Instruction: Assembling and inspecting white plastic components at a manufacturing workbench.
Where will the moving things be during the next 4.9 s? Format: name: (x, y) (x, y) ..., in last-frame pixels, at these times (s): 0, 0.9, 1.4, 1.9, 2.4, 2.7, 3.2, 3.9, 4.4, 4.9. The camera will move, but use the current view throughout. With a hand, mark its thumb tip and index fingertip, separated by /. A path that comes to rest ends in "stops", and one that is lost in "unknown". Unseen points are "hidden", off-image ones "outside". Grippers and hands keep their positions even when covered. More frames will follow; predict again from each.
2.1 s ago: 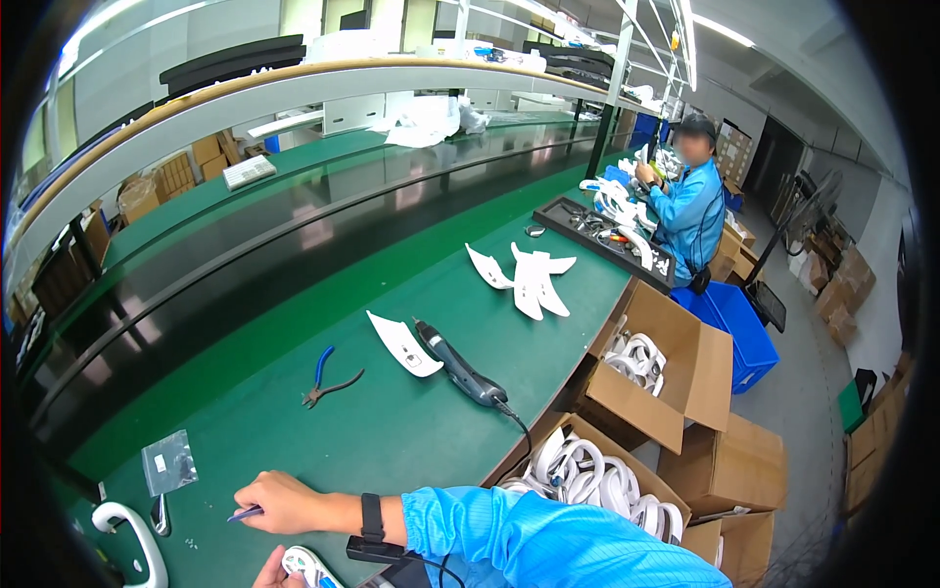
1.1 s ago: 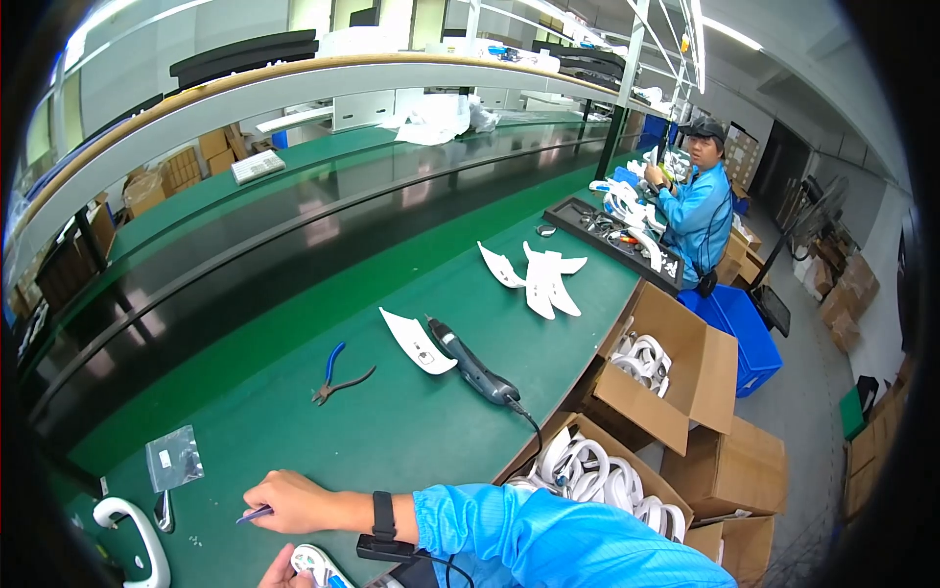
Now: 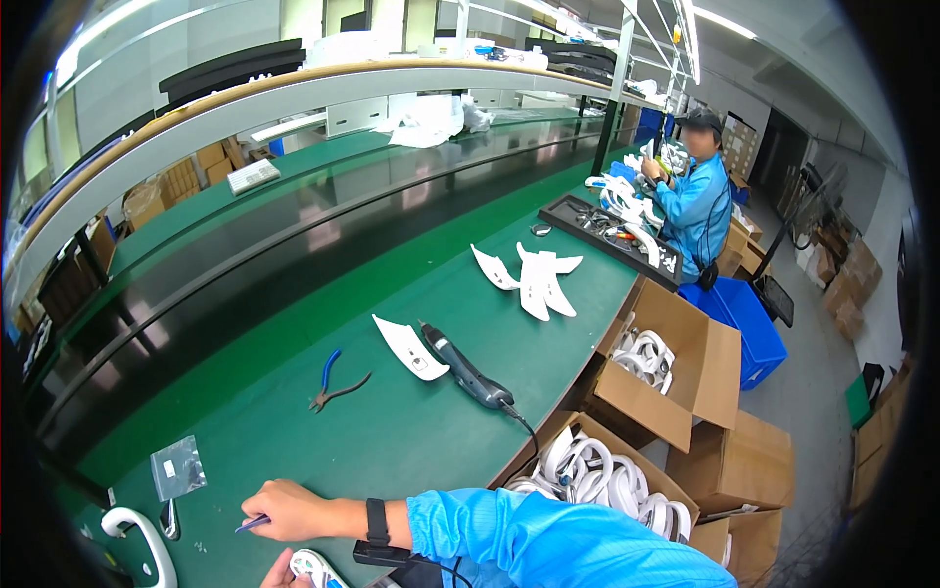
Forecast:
opened white neck fan with blue battery: (322, 575) (316, 570) (328, 574) (326, 571) (326, 572) (325, 570) (326, 571) (327, 570) (329, 576) outside
blue tweezers: (253, 523) (246, 511) (248, 501) (250, 511) (251, 507) (250, 509) (252, 506) (254, 509) (254, 511) (268, 502)
left hand: (304, 571)/(293, 551) (299, 570)/(292, 551) (309, 568)/(298, 546) (310, 570)/(299, 546) (310, 570)/(299, 546) (310, 570)/(299, 546) (311, 571)/(299, 546) (313, 571)/(300, 545) (311, 571)/(298, 548) (324, 570)/(309, 541)
right hand: (255, 524)/(274, 520) (249, 511)/(268, 509) (254, 505)/(268, 503) (255, 514)/(269, 511) (255, 511)/(270, 508) (256, 513)/(269, 510) (258, 510)/(272, 508) (259, 511)/(273, 508) (258, 514)/(273, 511) (258, 506)/(278, 502)

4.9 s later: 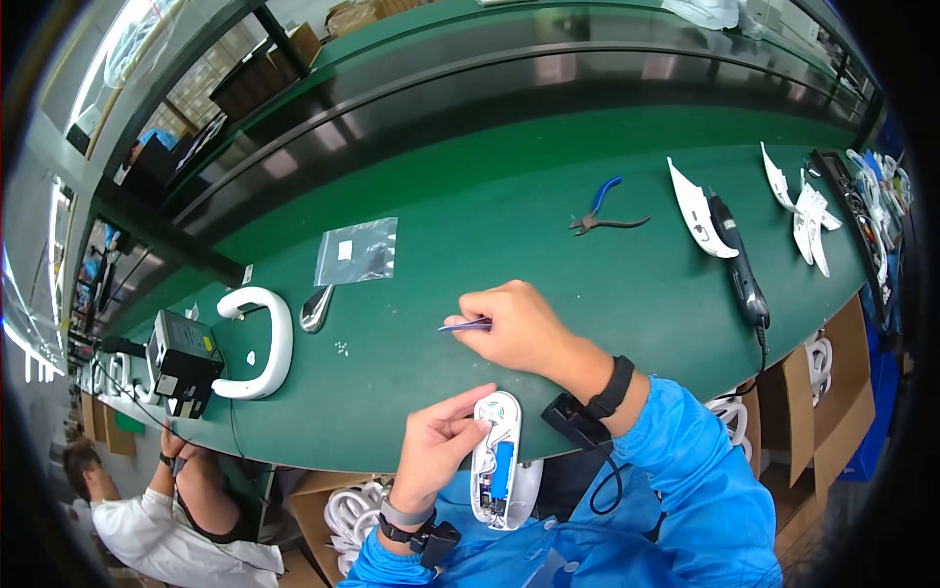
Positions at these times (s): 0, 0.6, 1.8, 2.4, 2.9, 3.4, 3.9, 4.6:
opened white neck fan with blue battery: (499, 467) (509, 468) (523, 428) (496, 450) (505, 441) (512, 431) (504, 422) (504, 422)
blue tweezers: (468, 325) (483, 337) hidden (523, 495) (542, 464) (563, 424) (588, 370) (556, 350)
left hand: (487, 426)/(489, 385) (501, 415)/(506, 375) (509, 384)/(510, 348) (468, 408)/(464, 367) (478, 402)/(474, 366) stops
right hand: (454, 326)/(481, 329) (461, 340)/(497, 337) (533, 471)/(530, 457) (514, 501)/(500, 473) (524, 500)/(511, 482) (526, 492)/(515, 464) (577, 376)/(564, 384) (542, 360)/(532, 332)

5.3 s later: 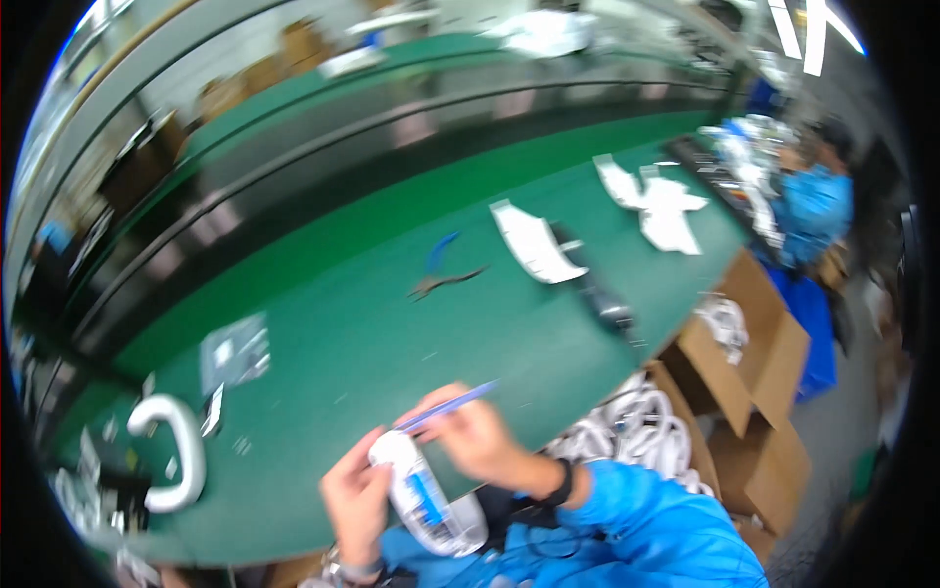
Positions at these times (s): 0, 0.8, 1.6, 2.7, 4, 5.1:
opened white neck fan with blue battery: (423, 498) (425, 498) (423, 498) (430, 499) (406, 488) (399, 464)
blue tweezers: (446, 407) (467, 466) (466, 467) (372, 271) (344, 286) (351, 289)
right hand: (428, 417)/(420, 408) (424, 473)/(432, 463) (421, 475)/(429, 464) (357, 298)/(357, 287) (339, 307)/(337, 299) (345, 309)/(343, 300)

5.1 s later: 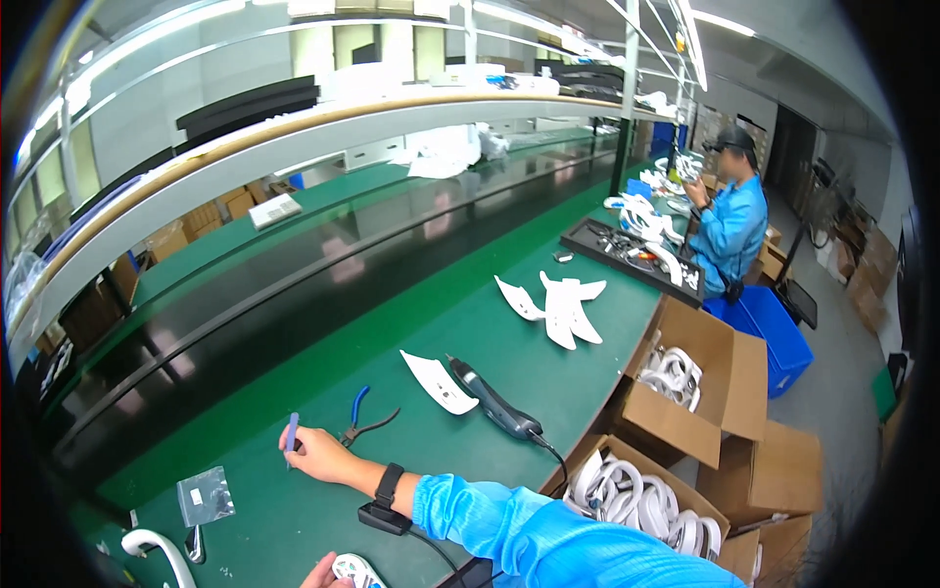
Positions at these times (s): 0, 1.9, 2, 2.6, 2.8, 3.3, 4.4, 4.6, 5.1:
opened white neck fan with blue battery: (361, 576) outside outside outside outside (367, 587) (358, 578) stops

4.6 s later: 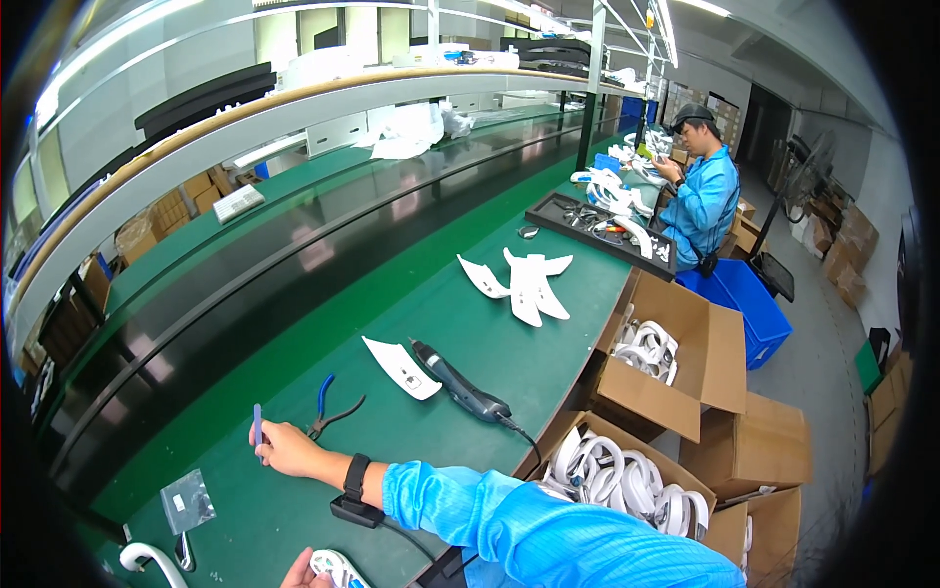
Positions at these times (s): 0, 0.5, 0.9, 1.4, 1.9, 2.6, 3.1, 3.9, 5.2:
opened white neck fan with blue battery: (342, 573) (341, 570) outside outside outside outside (349, 583) outside outside
blue tweezers: (258, 428) (260, 425) (259, 423) (274, 527) (320, 460) (393, 355) (343, 368) hidden hidden
left hand: (324, 572)/(311, 550) (325, 573)/(311, 549) (334, 576)/(318, 552) (344, 565)/(329, 538) (346, 568)/(329, 542) (326, 577)/(313, 555) outside outside/(310, 572) (348, 568)/(330, 541)
right hand: (259, 444)/(257, 442) (258, 443)/(260, 441) (257, 451)/(256, 449) (245, 508)/(242, 506) unknown

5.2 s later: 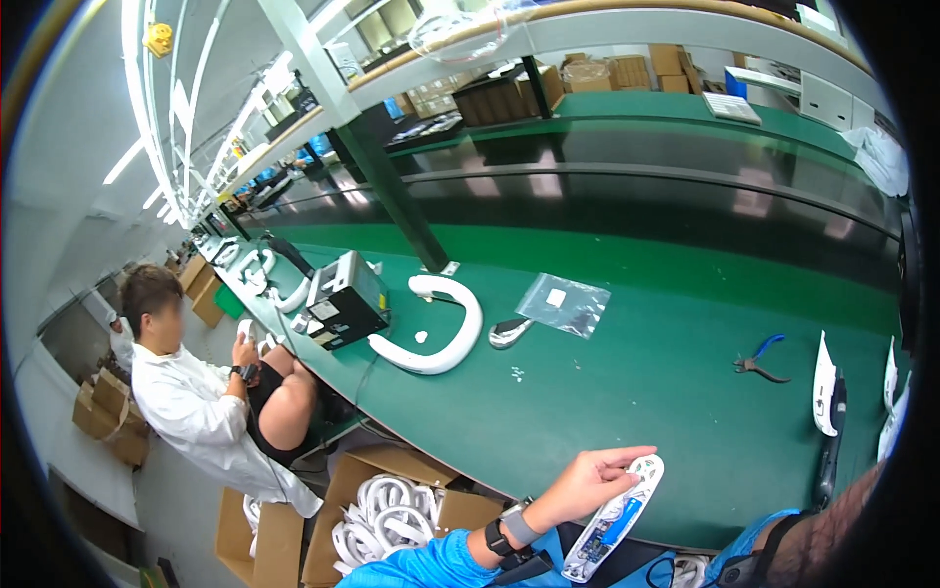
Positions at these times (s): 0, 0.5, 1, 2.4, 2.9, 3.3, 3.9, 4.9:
opened white neck fan with blue battery: (615, 520) (619, 518) (622, 519) (610, 506) (588, 490) (587, 493) (595, 506) (617, 516)
blue tweezers: hidden hidden hidden (577, 565) (560, 556) (560, 556) (698, 561) (711, 587)
left hand: (637, 479)/(653, 448) (641, 473)/(656, 442) (643, 473)/(659, 442) (618, 466)/(635, 433) (605, 444)/(620, 415) (604, 446)/(616, 415) (607, 459)/(621, 427) (633, 472)/(652, 441)

